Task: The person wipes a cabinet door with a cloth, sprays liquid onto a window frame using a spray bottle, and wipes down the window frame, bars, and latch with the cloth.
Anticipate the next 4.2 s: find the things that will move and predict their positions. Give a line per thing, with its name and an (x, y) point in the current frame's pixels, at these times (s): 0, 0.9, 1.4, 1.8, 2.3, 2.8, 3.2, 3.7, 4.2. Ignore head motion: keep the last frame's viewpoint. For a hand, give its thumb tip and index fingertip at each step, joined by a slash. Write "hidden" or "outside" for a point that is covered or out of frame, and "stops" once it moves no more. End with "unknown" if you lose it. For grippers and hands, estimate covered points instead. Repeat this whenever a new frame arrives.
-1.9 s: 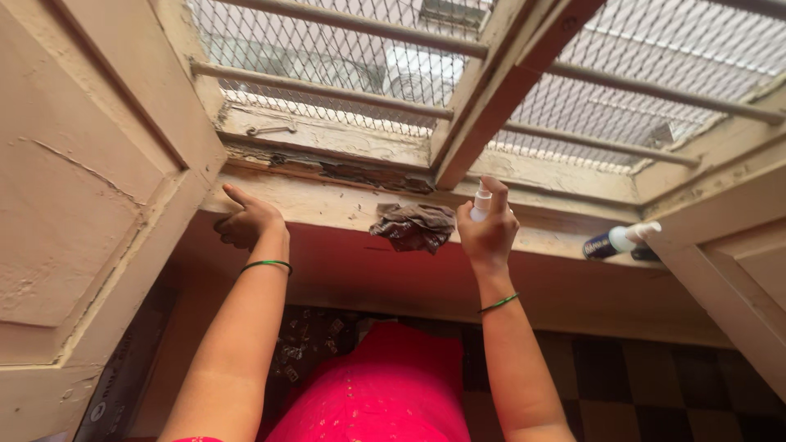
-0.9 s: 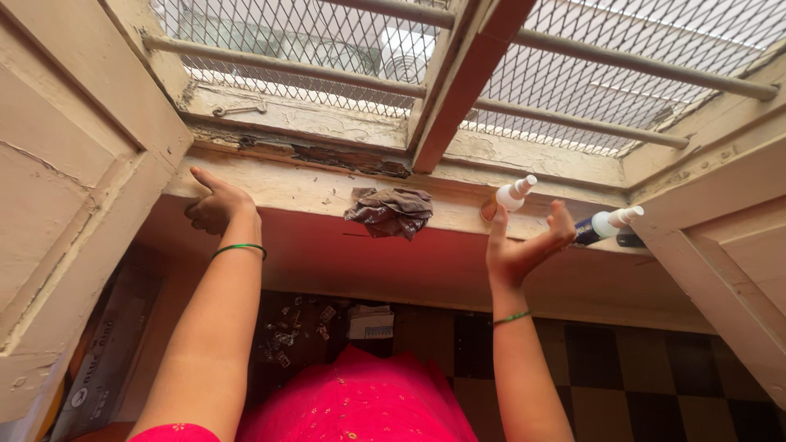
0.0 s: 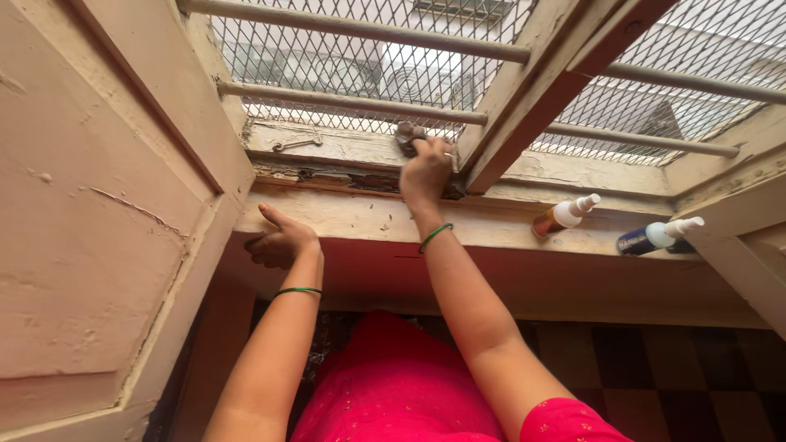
brown cloth: (413, 138) (376, 137) (404, 160) (417, 160) (414, 138) (373, 138) (364, 136) (277, 125) (261, 136)
left hand: (264, 205)/(255, 244) (267, 204)/(258, 243) (264, 202)/(258, 241) (267, 203)/(262, 241) (266, 204)/(259, 242) (303, 213)/(260, 220) (335, 147)/(316, 140) (339, 186)/(314, 190) (332, 189)/(313, 195)
right hand: (415, 152)/(405, 141) (395, 153)/(388, 149) (420, 157)/(423, 163) (432, 162)/(434, 162) (415, 150)/(420, 150) (375, 153)/(369, 152) (383, 160)/(373, 143) (299, 134)/(284, 120) (268, 151)/(260, 143)

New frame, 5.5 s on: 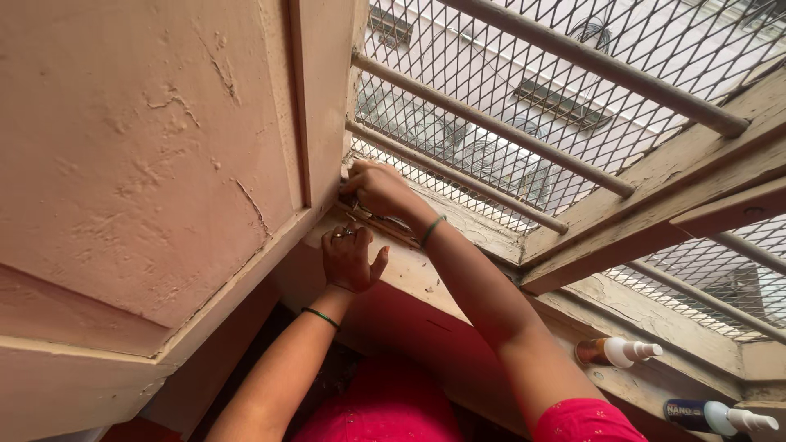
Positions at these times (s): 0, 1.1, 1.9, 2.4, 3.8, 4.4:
brown cloth: (349, 184) (353, 168) (397, 199) (462, 215) (404, 221) (460, 248)
left hand: (386, 247)/(368, 240) (387, 249)/(368, 239) (386, 245)/(366, 235) (387, 246)/(368, 238) (388, 251)/(368, 239) (396, 266)/(378, 248)
right hand: (363, 187)/(344, 186) (362, 178)/(365, 171) (401, 203)/(394, 198) (470, 231)/(462, 218) (419, 233)/(414, 219) (468, 254)/(467, 252)

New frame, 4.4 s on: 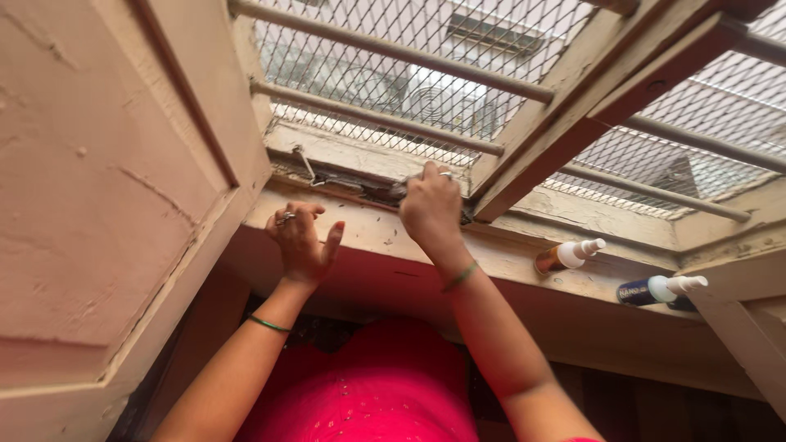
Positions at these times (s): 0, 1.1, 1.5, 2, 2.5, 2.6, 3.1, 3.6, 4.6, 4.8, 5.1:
brown cloth: (404, 189) (478, 171) (570, 87) (434, 252) (462, 288) (480, 270) (634, 76) (503, 192) (326, 53) (303, 99) (471, 162)
left hand: (345, 222)/(323, 210) (340, 206)/(303, 188) (338, 208)/(302, 190) (391, 228)/(374, 204) (462, 268)/(466, 248) (475, 265)/(482, 250) (615, 73)/(639, 26) (503, 184)/(516, 168) (310, 212)/(302, 198) (335, 205)/(323, 191) (345, 204)/(330, 189)
right hand: (412, 192)/(412, 191) (469, 195)/(480, 183) (529, 124)/(548, 118) (438, 261)/(445, 247) (499, 254)/(487, 249) (519, 235)/(506, 227) (522, 253)/(521, 243) (526, 284)/(521, 276) (339, 41)/(337, 43) (327, 55)/(324, 23) (484, 88)/(495, 76)

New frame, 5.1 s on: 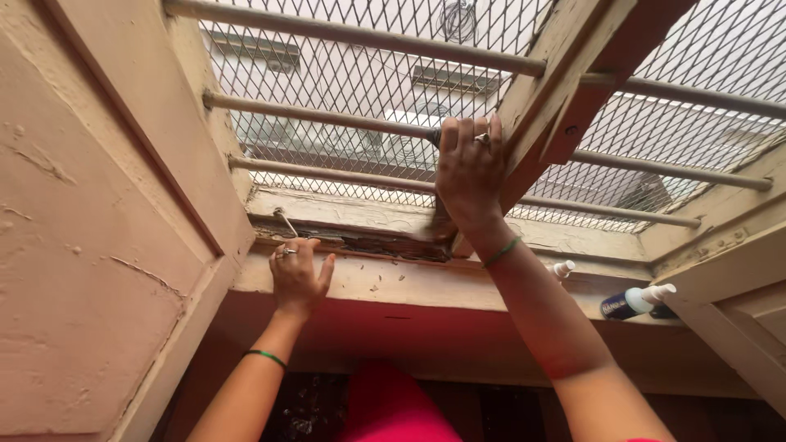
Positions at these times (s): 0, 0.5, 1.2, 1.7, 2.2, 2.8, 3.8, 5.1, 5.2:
brown cloth: (440, 203) (217, 119) (274, 169) (431, 194) (444, 209) (426, 181) (408, 191) (251, 135) (234, 119)
left hand: (329, 253)/(313, 240) (336, 254)/(312, 239) (340, 258)/(315, 243) (339, 260)/(313, 243) (408, 251)/(397, 218) (341, 239)/(335, 234) (329, 250)/(313, 245) (329, 254)/(310, 243) (332, 252)/(307, 243)
right hand: (441, 136)/(449, 126) (216, 117)/(197, 81) (255, 104)/(256, 93) (449, 143)/(462, 117) (467, 178)/(455, 159) (423, 194)/(427, 173) (418, 189)/(412, 165) (248, 137)/(245, 134) (237, 118)/(240, 115)

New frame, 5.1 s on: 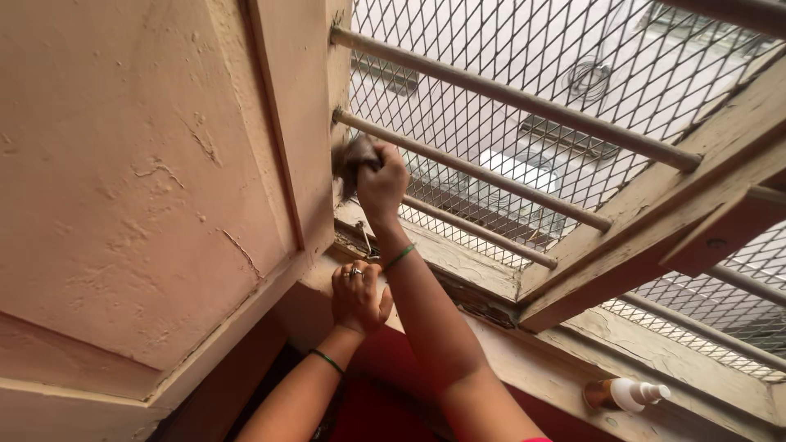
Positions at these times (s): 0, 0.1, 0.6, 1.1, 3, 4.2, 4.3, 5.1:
brown cloth: (356, 161) (347, 144) (357, 143) (346, 162) outside (344, 182) (345, 184) (345, 225)
right hand: (353, 162)/(352, 159) (350, 144)/(353, 142) (351, 159)/(347, 143) (356, 180)/(337, 154) outside (344, 175)/(331, 151) (344, 179)/(330, 156) (356, 225)/(348, 216)

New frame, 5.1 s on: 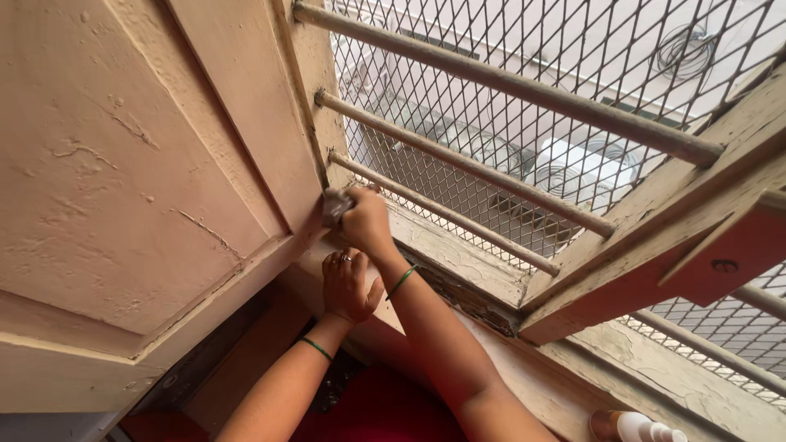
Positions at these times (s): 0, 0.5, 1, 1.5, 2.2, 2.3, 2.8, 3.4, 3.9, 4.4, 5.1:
brown cloth: (335, 206) (388, 255) (432, 309) (374, 306) (318, 114) (347, 120) (588, 259) (635, 263) (510, 313) (536, 298) (542, 319)
left hand: (379, 283)/(367, 261) (378, 280)/(371, 265) (411, 294)/(415, 288) (356, 317)/(363, 306) (314, 311)/(315, 296) (318, 302)/(320, 287) (481, 189)/(475, 175) (520, 182)/(466, 182) (518, 185)/(467, 181) (514, 179)/(467, 180) (516, 172)/(468, 177)
right hand: (346, 207)/(340, 197) (411, 241)/(396, 242) (451, 293)/(458, 276) (380, 308)/(374, 271) (344, 134)/(347, 93) (381, 140)/(377, 107) (557, 273)/(569, 264) (571, 286)/(588, 292) (500, 332)/(512, 332) (528, 315)/(540, 314) (523, 322)/(533, 315)

